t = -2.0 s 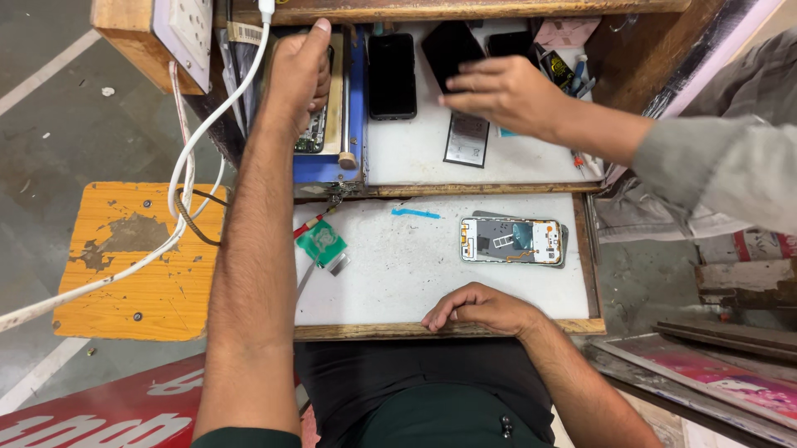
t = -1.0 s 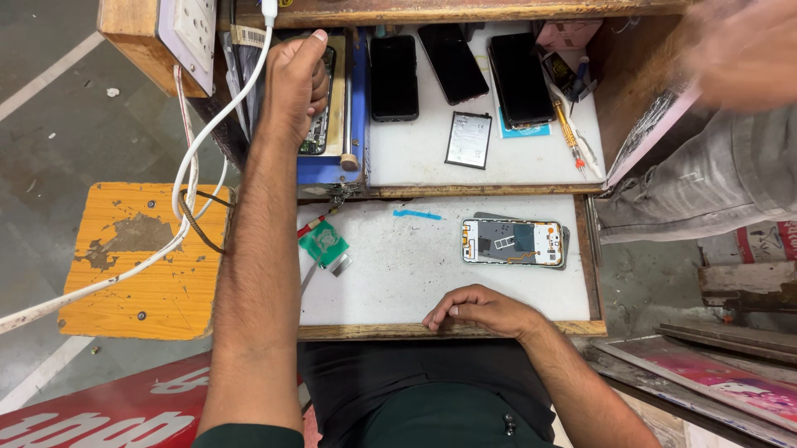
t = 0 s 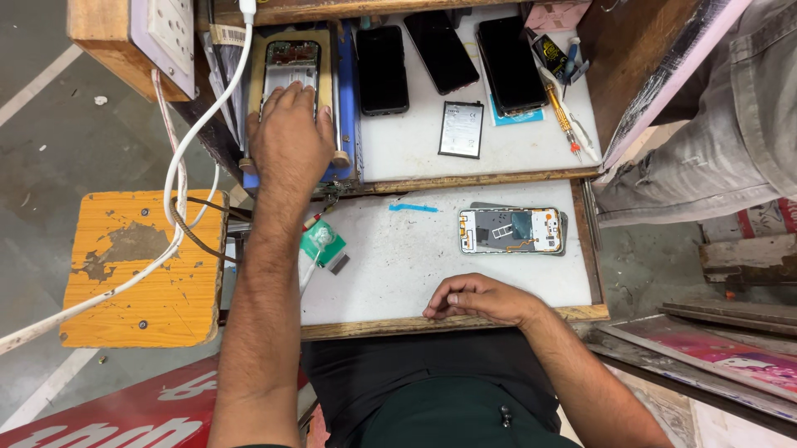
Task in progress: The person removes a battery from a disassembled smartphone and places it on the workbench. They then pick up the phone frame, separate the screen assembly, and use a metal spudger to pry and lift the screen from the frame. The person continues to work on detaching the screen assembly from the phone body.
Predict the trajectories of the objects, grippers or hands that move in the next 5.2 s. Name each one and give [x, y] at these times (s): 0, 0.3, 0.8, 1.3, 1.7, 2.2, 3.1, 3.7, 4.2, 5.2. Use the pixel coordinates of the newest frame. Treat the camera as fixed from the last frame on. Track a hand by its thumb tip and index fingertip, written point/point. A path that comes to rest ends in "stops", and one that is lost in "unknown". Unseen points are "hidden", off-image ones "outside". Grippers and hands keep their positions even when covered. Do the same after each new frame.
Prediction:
grey phone frame with black rim and black pad: [290, 92] [291, 97] [295, 103] [421, 219] [423, 265] [421, 263] [417, 266] [435, 266] [454, 280] [396, 247]
left hand: [324, 114]/[308, 95] [322, 109]/[307, 91] [319, 106]/[303, 85] [398, 229]/[404, 198] [391, 262]/[420, 241] [391, 263]/[418, 242] [402, 279]/[421, 254] [420, 296]/[430, 268] [453, 314]/[451, 280] [390, 252]/[405, 232]
right hand: [448, 299]/[433, 305] [446, 295]/[431, 300] [444, 290]/[428, 294] [451, 279]/[433, 270] [458, 257]/[445, 247] [462, 260]/[448, 253] [439, 269]/[441, 261] [450, 273]/[448, 272] [456, 276]/[459, 261] [517, 257]/[511, 257]

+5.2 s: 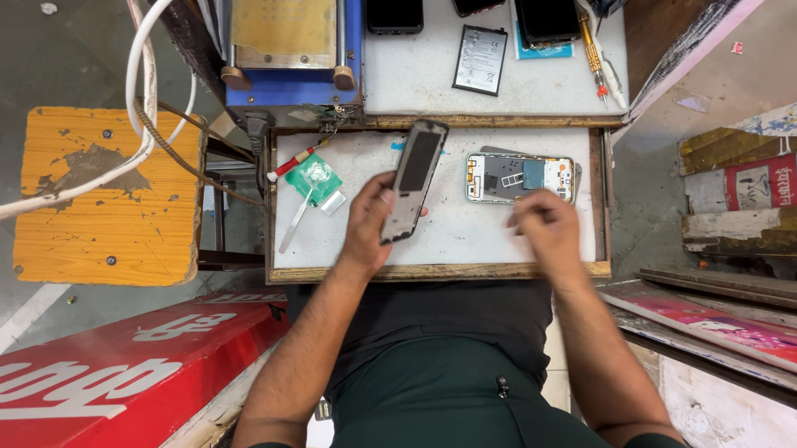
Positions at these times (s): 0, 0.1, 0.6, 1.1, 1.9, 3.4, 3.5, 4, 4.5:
grey phone frame with black rim and black pad: [413, 180] [404, 171] [411, 184] [409, 173] [427, 179] [430, 189] [425, 184] [415, 180] [423, 184]
left hand: [392, 196]/[407, 176] [374, 183]/[397, 166] [376, 188]/[408, 171] [376, 177]/[409, 156] [405, 191]/[424, 172] [411, 199]/[427, 180] [402, 195]/[421, 176] [388, 188]/[414, 167] [389, 188]/[423, 163]
right hand: [522, 211]/[516, 211] [594, 198]/[588, 196] [775, 207]/[755, 199] [587, 218]/[581, 214] [417, 245]/[421, 237] [423, 254]/[420, 248] [423, 249]/[420, 242] [649, 178]/[645, 185] [490, 211]/[494, 180]

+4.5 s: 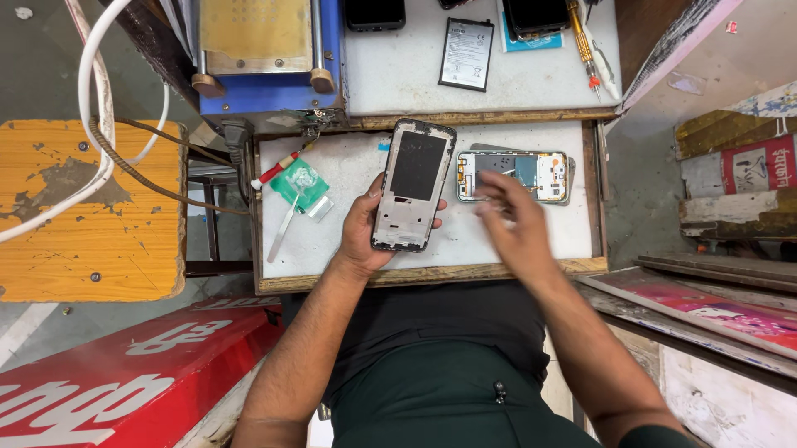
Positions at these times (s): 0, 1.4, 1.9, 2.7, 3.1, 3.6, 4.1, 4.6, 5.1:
grey phone frame with black rim and black pad: [413, 184] [456, 175] [451, 176] [457, 173] [450, 179] [441, 187] [443, 188] [454, 177] [442, 185]
left hand: [378, 191]/[413, 163] [404, 207]/[400, 200] [394, 203]/[395, 199] [271, 227]/[263, 225] [405, 204]/[399, 198] [406, 206]/[396, 204] [387, 206]/[382, 207] [238, 223]/[230, 237] [405, 200]/[398, 194]
right hand: [484, 209]/[486, 177] [452, 179]/[441, 141] [436, 183]/[446, 128] [461, 164]/[449, 127] [443, 180]/[436, 137] [428, 195]/[435, 137] [434, 191]/[437, 139] [455, 170]/[434, 151] [433, 185]/[421, 155]

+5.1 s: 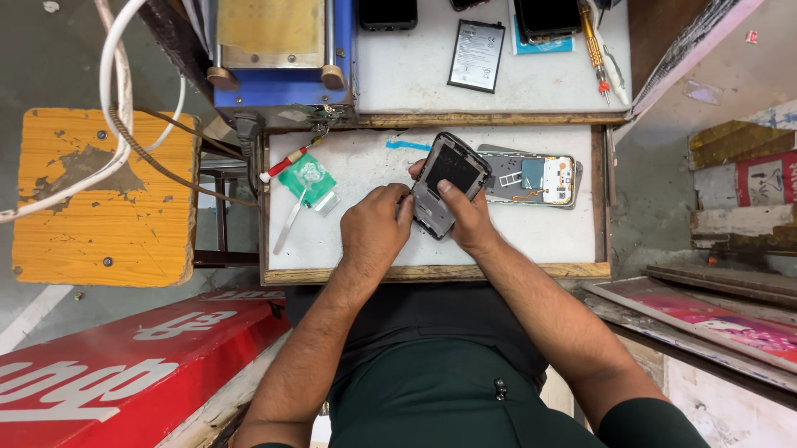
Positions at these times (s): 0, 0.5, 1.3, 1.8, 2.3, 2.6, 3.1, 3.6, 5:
grey phone frame with black rim and black pad: [448, 185] [444, 192] [450, 181] [427, 190] stops
small metal razor blade: [325, 203] [325, 203] [325, 203] [335, 206] [375, 218] [379, 216] [381, 215] [381, 214] [389, 191]
left hand: [411, 199]/[405, 193] [410, 200]/[402, 202] [317, 203]/[311, 206] [337, 213]/[328, 202] [379, 227]/[371, 218] [381, 225]/[377, 220] [382, 223]/[377, 223] [383, 221]/[375, 224] [391, 195]/[382, 201]
right hand: [440, 185]/[429, 155] [433, 194]/[439, 146] [452, 170]/[427, 157] [429, 180]/[422, 170] [426, 187]/[421, 179] [426, 188]/[423, 179] [425, 188]/[421, 183] [423, 188]/[423, 178] [423, 188]/[423, 177]

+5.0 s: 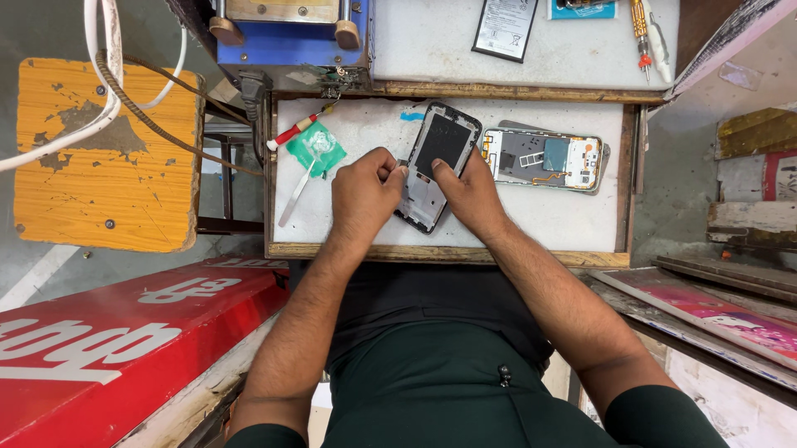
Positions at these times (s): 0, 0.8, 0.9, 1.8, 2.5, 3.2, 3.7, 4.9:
small metal razor blade: [402, 164] [394, 161] [394, 160] [405, 162] [400, 165] [402, 164] [408, 160] [399, 148]
left hand: [403, 170]/[394, 175] [394, 166]/[398, 157] [394, 167]/[395, 157] [406, 168]/[400, 169] [396, 169]/[398, 159] [399, 172]/[396, 168] [407, 165]/[402, 159] [398, 156]/[400, 145]

